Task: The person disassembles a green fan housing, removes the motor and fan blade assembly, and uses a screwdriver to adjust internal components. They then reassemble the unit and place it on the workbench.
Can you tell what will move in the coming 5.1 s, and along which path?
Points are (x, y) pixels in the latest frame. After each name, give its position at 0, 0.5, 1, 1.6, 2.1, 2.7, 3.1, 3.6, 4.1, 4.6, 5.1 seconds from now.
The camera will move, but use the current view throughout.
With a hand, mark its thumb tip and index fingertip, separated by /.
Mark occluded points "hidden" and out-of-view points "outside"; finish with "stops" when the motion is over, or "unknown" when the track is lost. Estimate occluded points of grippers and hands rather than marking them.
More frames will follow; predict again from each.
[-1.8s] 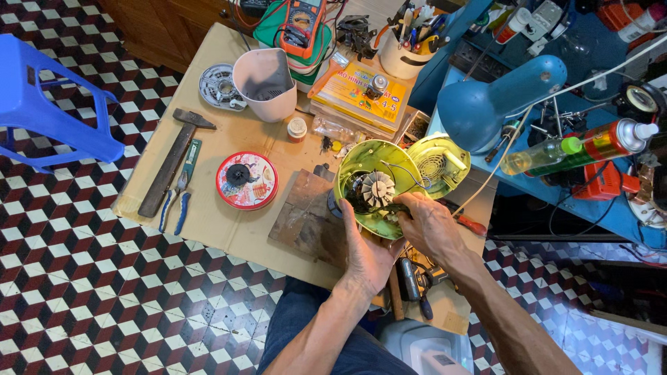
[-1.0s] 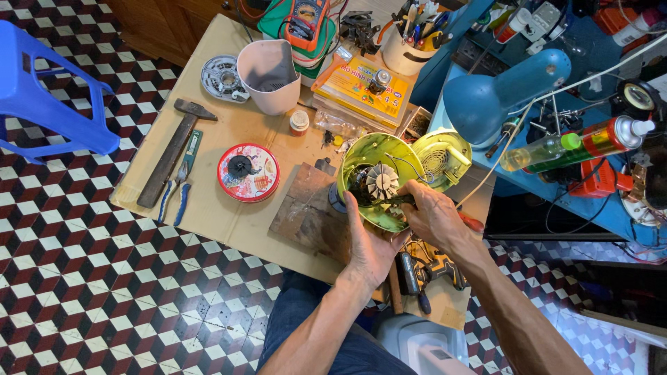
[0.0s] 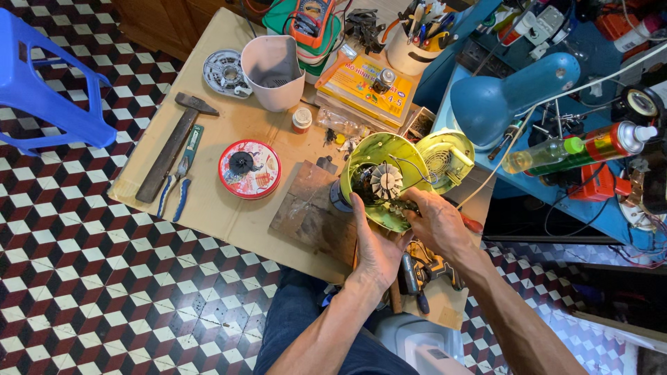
left hand: (351, 201)/(385, 192) (350, 200)/(384, 192) (353, 201)/(385, 194) (354, 197)/(389, 205) (347, 194)/(385, 200) (354, 196)/(387, 193) (354, 194)/(388, 188) (355, 196)/(386, 190) (353, 202)/(383, 193) stops
right hand: (405, 213)/(405, 199) (404, 213)/(403, 198) (432, 197)/(434, 201) (405, 203)/(405, 199) (421, 208)/(445, 203) (405, 214)/(405, 199) (403, 211)/(400, 199) (407, 212)/(405, 205) (407, 211)/(403, 205) (407, 212)/(401, 194) (407, 211)/(403, 197)

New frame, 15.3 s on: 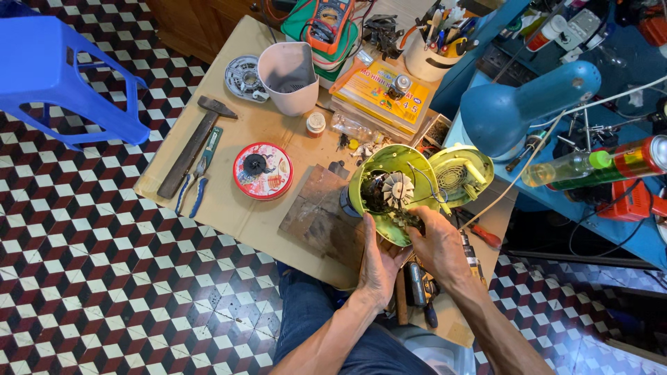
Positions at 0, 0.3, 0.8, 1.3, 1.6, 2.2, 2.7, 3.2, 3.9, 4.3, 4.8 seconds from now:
round green vented cover: (460, 176) (460, 176) (460, 176) (460, 179) (461, 179) (459, 180) (451, 195) (441, 214) stops
left hand: (364, 221)/(388, 213) (363, 221)/(389, 213) (363, 220)/(389, 214) (367, 219)/(392, 214) (368, 219)/(392, 211) (366, 217)/(391, 212) (361, 214)/(381, 211) (358, 211)/(378, 211) (354, 200)/(373, 207) (350, 208)/(373, 209) (331, 214)/(358, 213)
right hand: (408, 227)/(412, 210) (406, 229)/(410, 212) (407, 229)/(409, 214) (406, 230)/(409, 214) (405, 228)/(407, 210) (404, 229)/(402, 219) (398, 231)/(400, 217) (393, 232)/(398, 216) (387, 231)/(391, 216) (389, 231)/(389, 217) (392, 227)/(397, 217)

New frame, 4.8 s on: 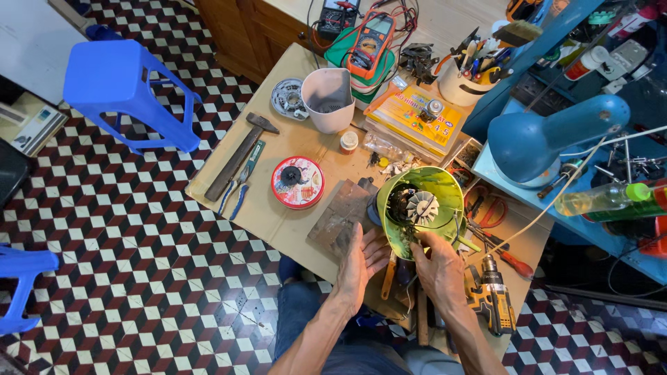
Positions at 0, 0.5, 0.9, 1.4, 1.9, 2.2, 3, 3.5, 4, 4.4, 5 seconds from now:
green fan housing with motor: (420, 211) (419, 215) (419, 217) (415, 217) (416, 218) (414, 220) stops
left hand: (354, 228)/(381, 228) (349, 221)/(361, 220) (359, 225)/(364, 223) (356, 225)/(365, 223) (353, 228)/(358, 224) (341, 220)/(346, 232) (282, 198)/(326, 197) (292, 202)/(316, 204) (346, 252)/(339, 268) (420, 303)/(428, 302) (475, 297)/(504, 282)
right hand: (413, 245)/(418, 235) (415, 249)/(421, 237) (413, 248)/(421, 237) (412, 249)/(419, 243) (426, 254)/(430, 245) (419, 260)/(430, 251) (326, 211)/(330, 190) (292, 237)/(307, 214) (345, 292)/(342, 292) (440, 334)/(472, 330) (472, 323)/(487, 313)

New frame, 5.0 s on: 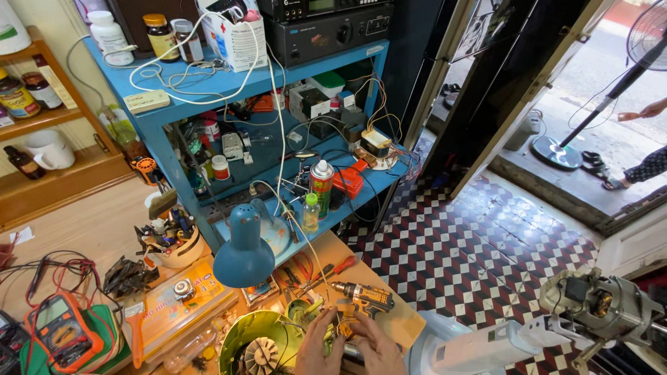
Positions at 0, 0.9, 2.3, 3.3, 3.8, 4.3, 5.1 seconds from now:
left hand: (338, 337)/(333, 307) outside outside (473, 263)/(461, 256) (421, 213)/(413, 208) (377, 170)/(367, 170) (394, 253)/(384, 256)
right hand: (361, 339)/(358, 320) outside outside (497, 247)/(481, 241) (434, 164)/(422, 166) (369, 133)/(361, 137) (391, 236)/(389, 242)

